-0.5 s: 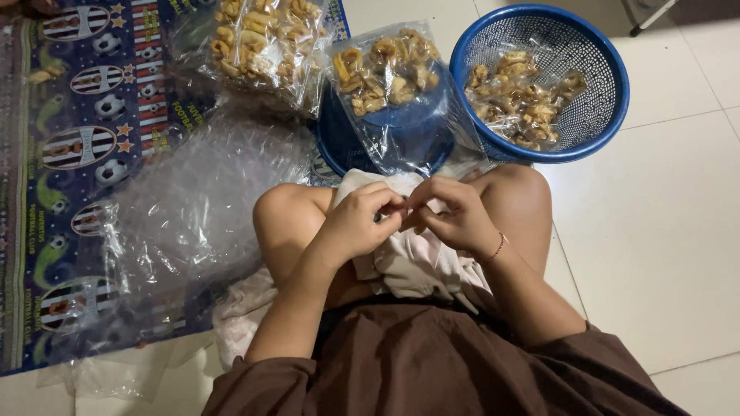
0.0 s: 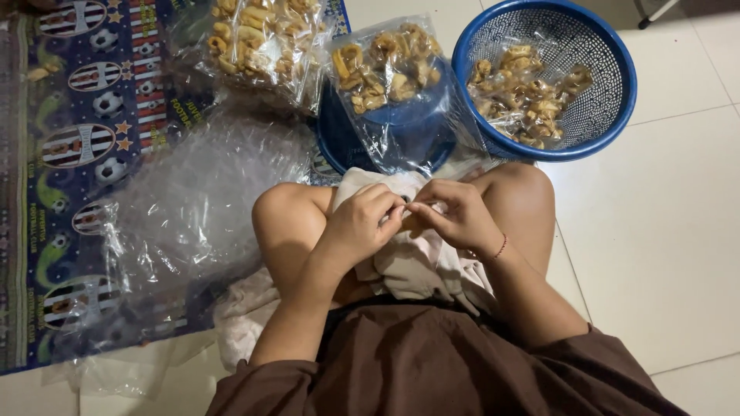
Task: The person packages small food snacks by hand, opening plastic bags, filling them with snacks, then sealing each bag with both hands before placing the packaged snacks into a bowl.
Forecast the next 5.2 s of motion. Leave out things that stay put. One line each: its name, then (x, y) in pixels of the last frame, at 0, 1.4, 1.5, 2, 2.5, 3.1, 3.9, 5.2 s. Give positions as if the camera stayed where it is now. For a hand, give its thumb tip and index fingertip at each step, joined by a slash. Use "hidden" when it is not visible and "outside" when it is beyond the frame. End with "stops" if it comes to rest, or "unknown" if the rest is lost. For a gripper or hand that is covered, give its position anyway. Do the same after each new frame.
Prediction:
small clear snack packet: (409, 220) (418, 216) (437, 201) (437, 169) (367, 107) (370, 104) stops
small clear snack packet: hidden hidden hidden hidden hidden hidden (540, 85) (382, 144)
large clear plastic bag partly filled with snack packets: (395, 92) (395, 92) (395, 92) (397, 77) (387, 77) (389, 82) (406, 81) (406, 71)
left hand: (403, 205)/(401, 211) (419, 202)/(418, 198) (424, 195)/(419, 180) (426, 154)/(433, 134) (422, 153)/(435, 141) (391, 116)/(375, 82) (398, 113)/(383, 89) (377, 146)/(373, 133)
right hand: (410, 206)/(413, 208) (429, 193)/(429, 188) (455, 173)/(456, 169) (448, 161)/(446, 149) (381, 108)/(378, 92) (373, 115)/(370, 96) (558, 74)/(559, 69) (423, 163)/(408, 138)

